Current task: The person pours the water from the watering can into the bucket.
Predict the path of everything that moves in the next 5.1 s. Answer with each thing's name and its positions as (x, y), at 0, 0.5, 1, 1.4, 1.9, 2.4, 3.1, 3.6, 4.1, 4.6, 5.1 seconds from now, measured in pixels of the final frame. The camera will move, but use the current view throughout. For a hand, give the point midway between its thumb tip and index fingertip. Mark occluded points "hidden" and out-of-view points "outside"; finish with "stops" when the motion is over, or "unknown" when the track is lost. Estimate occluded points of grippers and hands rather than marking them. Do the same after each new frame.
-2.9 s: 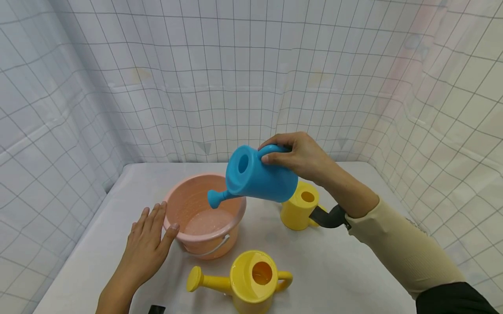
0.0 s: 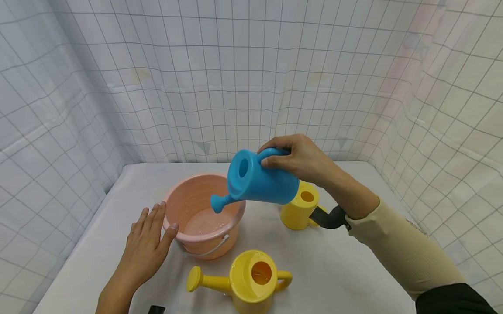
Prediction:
blue watering can: (263, 178) (263, 178) (262, 178) (263, 177) (264, 175) (265, 176) (272, 177) (278, 180) (286, 185) (295, 193) (299, 199)
right hand: (252, 159) (252, 158) (252, 157) (254, 157) (257, 155) (262, 155) (276, 159) (288, 163) (301, 170) (312, 182) (317, 191)

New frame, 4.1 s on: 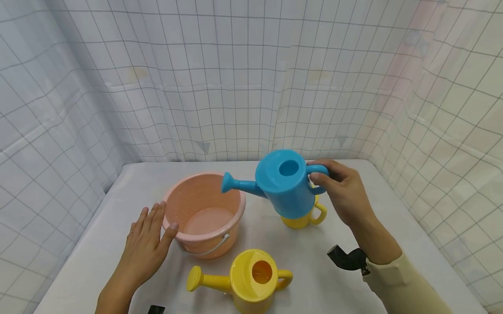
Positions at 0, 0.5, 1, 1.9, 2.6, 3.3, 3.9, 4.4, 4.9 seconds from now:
blue watering can: (286, 184) (295, 193) (299, 198) (306, 215) (307, 225) (304, 230) (299, 235) (297, 236) (295, 237)
right hand: (301, 169) (312, 181) (317, 190) (324, 211) (324, 221) (319, 226) (312, 229) (310, 230) (307, 233)

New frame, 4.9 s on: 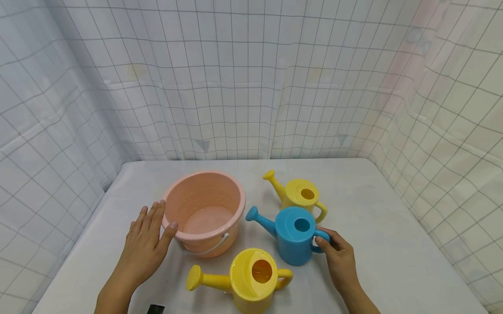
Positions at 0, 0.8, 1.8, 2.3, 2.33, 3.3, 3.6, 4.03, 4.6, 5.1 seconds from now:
right hand: (307, 232) (305, 235) (317, 223) (322, 214) (322, 214) (315, 206) (312, 206) stops

